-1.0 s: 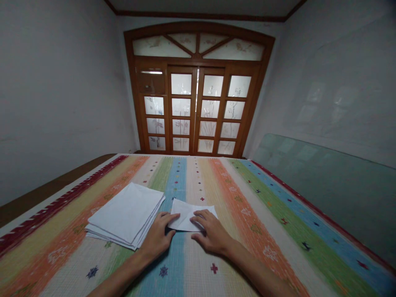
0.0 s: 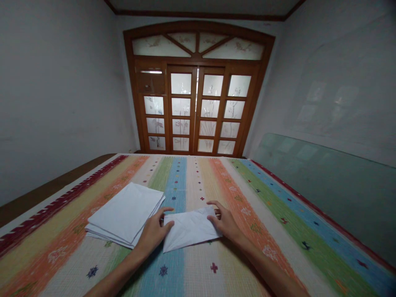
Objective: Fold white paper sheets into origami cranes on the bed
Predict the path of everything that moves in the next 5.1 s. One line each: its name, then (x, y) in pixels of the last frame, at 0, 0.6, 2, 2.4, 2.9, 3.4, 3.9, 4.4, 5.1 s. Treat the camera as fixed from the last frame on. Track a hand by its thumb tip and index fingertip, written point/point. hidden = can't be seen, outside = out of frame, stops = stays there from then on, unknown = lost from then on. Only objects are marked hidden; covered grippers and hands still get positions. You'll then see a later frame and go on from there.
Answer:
white origami paper sheet: (192, 228) (193, 229) (200, 237) (201, 235) (200, 240) (194, 227) (187, 225) (182, 232) (177, 240)
left hand: (172, 220)/(173, 211) (176, 226)/(179, 218) (178, 221)/(180, 220) (178, 219)/(177, 220) (183, 236)/(187, 225) (182, 231)/(181, 224) (183, 231)/(182, 214) (181, 225)/(179, 210) (179, 220)/(179, 220)
right hand: (209, 217)/(206, 205) (207, 219)/(203, 205) (200, 217)/(198, 219) (202, 214)/(200, 217) (199, 220)/(196, 222) (201, 215)/(205, 197) (200, 220)/(203, 202) (201, 223)/(194, 221) (199, 230)/(191, 230)

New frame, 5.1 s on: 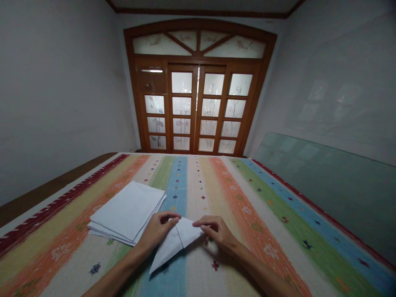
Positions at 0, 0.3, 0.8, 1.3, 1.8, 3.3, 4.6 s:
white origami paper sheet: (179, 238) (178, 235) (184, 237) (186, 237) (185, 236) (188, 224) (185, 222)
left hand: (181, 218)/(181, 218) (180, 217)/(179, 211) (179, 226)/(185, 226) (184, 245)/(189, 224) (184, 251)/(189, 226) (178, 237)/(185, 229) (180, 232)/(185, 221)
right hand: (200, 229)/(192, 228) (197, 229)/(193, 223) (199, 236)/(192, 232) (197, 248)/(185, 238) (203, 248)/(192, 243) (194, 238)/(195, 231) (194, 229)/(190, 228)

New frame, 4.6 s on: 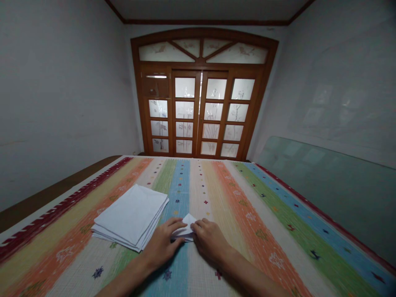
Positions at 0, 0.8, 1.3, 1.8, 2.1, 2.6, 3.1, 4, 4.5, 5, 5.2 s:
white origami paper sheet: (187, 227) (185, 223) (186, 222) (187, 220) (188, 225) (193, 223) (191, 220) (191, 235) (192, 236) (194, 240) (192, 241)
left hand: (182, 238)/(187, 227) (187, 228)/(186, 225) (185, 225)/(188, 229) (186, 226)/(183, 233) (184, 226)/(181, 229) (180, 226)/(178, 222) (175, 219)/(176, 218) (182, 228)/(183, 222) (182, 234)/(181, 223) (183, 239)/(185, 229) (182, 238)/(186, 228)
right hand: (196, 234)/(193, 233) (195, 226)/(189, 219) (195, 226)/(190, 221) (195, 229)/(191, 228) (197, 224)/(195, 225) (203, 211)/(205, 213) (203, 215)/(199, 212) (199, 228)/(197, 219) (206, 233)/(199, 225) (205, 237)/(203, 234) (205, 245)/(194, 232)

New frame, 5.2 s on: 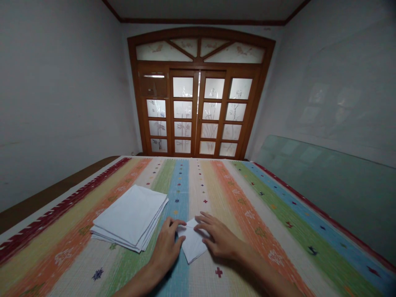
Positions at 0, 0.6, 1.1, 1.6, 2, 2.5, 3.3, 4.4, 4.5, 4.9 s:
left hand: (182, 238)/(186, 228) (187, 243)/(187, 222) (191, 247)/(193, 236) (189, 253)/(195, 256) (186, 262)/(191, 258) (187, 264)/(197, 248) (186, 262)/(196, 236) (187, 263)/(196, 253) (187, 263)/(197, 251) (189, 264)/(202, 241)
right hand: (205, 244)/(194, 232) (200, 252)/(190, 229) (200, 253)/(191, 223) (200, 250)/(190, 227) (200, 259)/(193, 225) (212, 249)/(200, 232) (199, 229)/(198, 231) (207, 230)/(206, 229) stops

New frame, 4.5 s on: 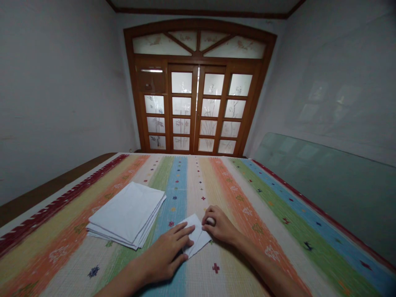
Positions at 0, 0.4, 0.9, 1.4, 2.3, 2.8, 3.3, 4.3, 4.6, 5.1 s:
white origami paper sheet: (196, 235) (195, 235) (193, 233) (193, 232) (192, 234) (191, 234) (191, 234) (189, 229) (189, 228) (192, 226)
left hand: (184, 259)/(195, 248) (186, 261)/(200, 238) (188, 264)/(199, 254) (188, 265)/(200, 260) (188, 261)/(193, 264) unknown
right hand: (204, 228)/(203, 226) (203, 228)/(202, 228) (201, 231)/(198, 234) (199, 235)/(197, 232) (199, 235)/(188, 230) (213, 248)/(189, 228) (201, 257)/(189, 228) (195, 243)/(189, 231) (195, 251)/(190, 230) (200, 229)/(197, 231)

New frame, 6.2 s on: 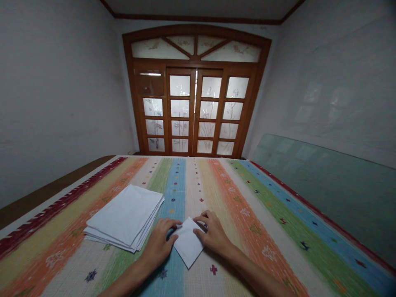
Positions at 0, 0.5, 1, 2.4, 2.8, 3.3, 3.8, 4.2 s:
white origami paper sheet: (189, 241) (189, 241) (190, 244) (189, 241) (189, 240) (188, 240) (190, 235) (190, 231)
left hand: (175, 234)/(182, 228) (174, 233)/(178, 225) (176, 234)/(179, 236) (180, 238)/(187, 237) (177, 238)/(183, 239) (176, 241)/(179, 234) (177, 241)/(179, 238) (183, 248)/(186, 220)
right hand: (196, 231)/(192, 223) (197, 227)/(193, 223) (199, 226)/(191, 228) (195, 250)/(186, 239) (194, 249)/(187, 236) (196, 250)/(187, 235) (199, 244)/(190, 218) (200, 229)/(196, 207)

